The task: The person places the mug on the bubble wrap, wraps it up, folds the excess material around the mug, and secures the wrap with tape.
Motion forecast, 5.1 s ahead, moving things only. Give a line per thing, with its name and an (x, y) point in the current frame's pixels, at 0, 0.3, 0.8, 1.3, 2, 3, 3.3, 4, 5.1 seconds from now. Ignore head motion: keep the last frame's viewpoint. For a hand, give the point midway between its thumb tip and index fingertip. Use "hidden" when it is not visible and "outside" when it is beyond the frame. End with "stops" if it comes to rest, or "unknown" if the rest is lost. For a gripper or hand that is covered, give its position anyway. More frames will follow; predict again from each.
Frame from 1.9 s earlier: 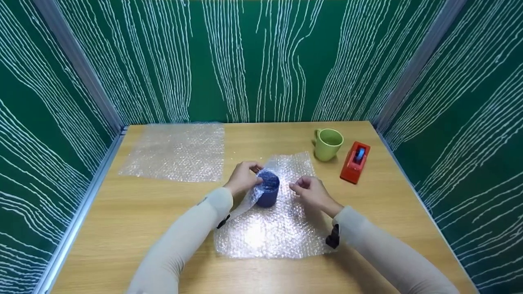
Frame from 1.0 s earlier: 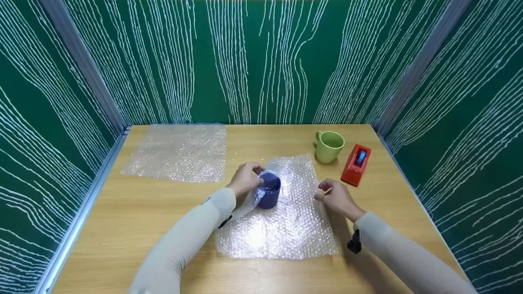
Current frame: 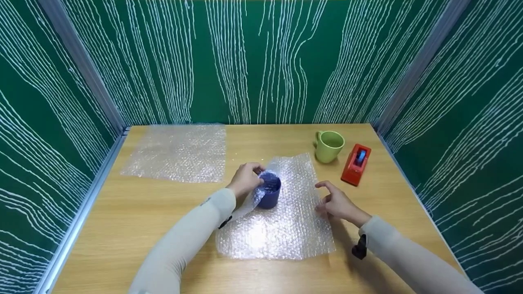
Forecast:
clear bubble wrap sheet: (277, 213) (277, 213) (274, 212) (271, 212) (265, 211) (258, 204) stops
left hand: (274, 176) (274, 176) (274, 175) (274, 176) (274, 176) (272, 165) (267, 162) (272, 166) (267, 170)
right hand: (326, 197) (325, 206) (320, 197) (317, 198) (315, 194) (299, 171) (295, 168) (288, 167) (278, 191)

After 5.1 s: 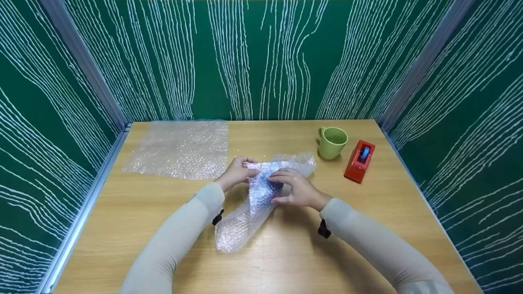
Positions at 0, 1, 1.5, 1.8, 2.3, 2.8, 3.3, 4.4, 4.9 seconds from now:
left hand: (269, 167) (275, 172) (276, 174) (276, 173) (276, 171) (280, 169) stops
right hand: (280, 188) (282, 191) (283, 192) (287, 181) (295, 175) (298, 173) (300, 168) (296, 168) (300, 169)

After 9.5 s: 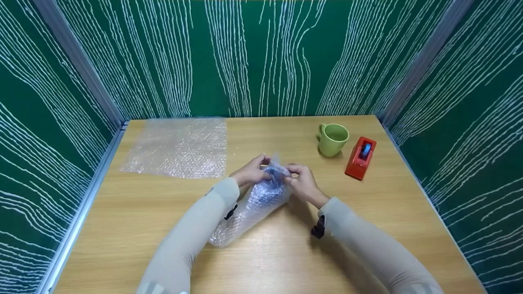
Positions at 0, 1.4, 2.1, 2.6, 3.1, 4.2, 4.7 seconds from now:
clear bubble wrap sheet: (257, 201) (257, 202) (257, 201) (259, 204) (267, 205) (270, 198) (271, 198)
right hand: (292, 172) (288, 172) (291, 175) (291, 173) (286, 164) (281, 154) (285, 159)

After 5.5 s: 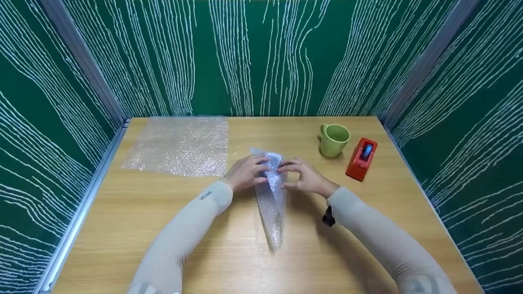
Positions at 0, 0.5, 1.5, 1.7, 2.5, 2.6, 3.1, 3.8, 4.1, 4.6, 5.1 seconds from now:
clear bubble wrap sheet: (271, 194) (271, 192) (270, 191) (269, 190) (270, 190) (270, 190) (270, 190) (270, 190) (269, 191) (269, 191) (269, 184)
right hand: (289, 177) (287, 176) (288, 175) (289, 182) (281, 206) (280, 207) (281, 213) (286, 210) (292, 204) (286, 201) (286, 196)

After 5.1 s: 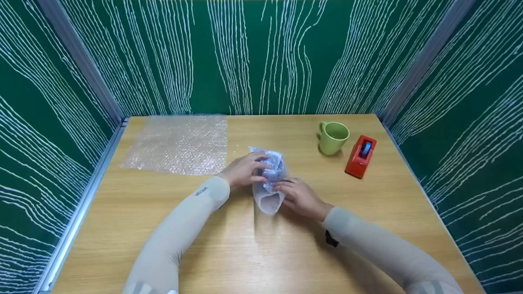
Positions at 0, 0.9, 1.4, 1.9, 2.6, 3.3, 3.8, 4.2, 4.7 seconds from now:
clear bubble wrap sheet: (269, 182) (269, 174) (269, 174) (269, 172) stops
left hand: (279, 174) (278, 171) (277, 156) (280, 167) (278, 162) (278, 154) (278, 160) (278, 160) (281, 165)
right hand: (286, 194) (292, 185) (290, 177) (292, 171) (290, 166) (292, 162) (293, 162) (294, 164) (300, 161)

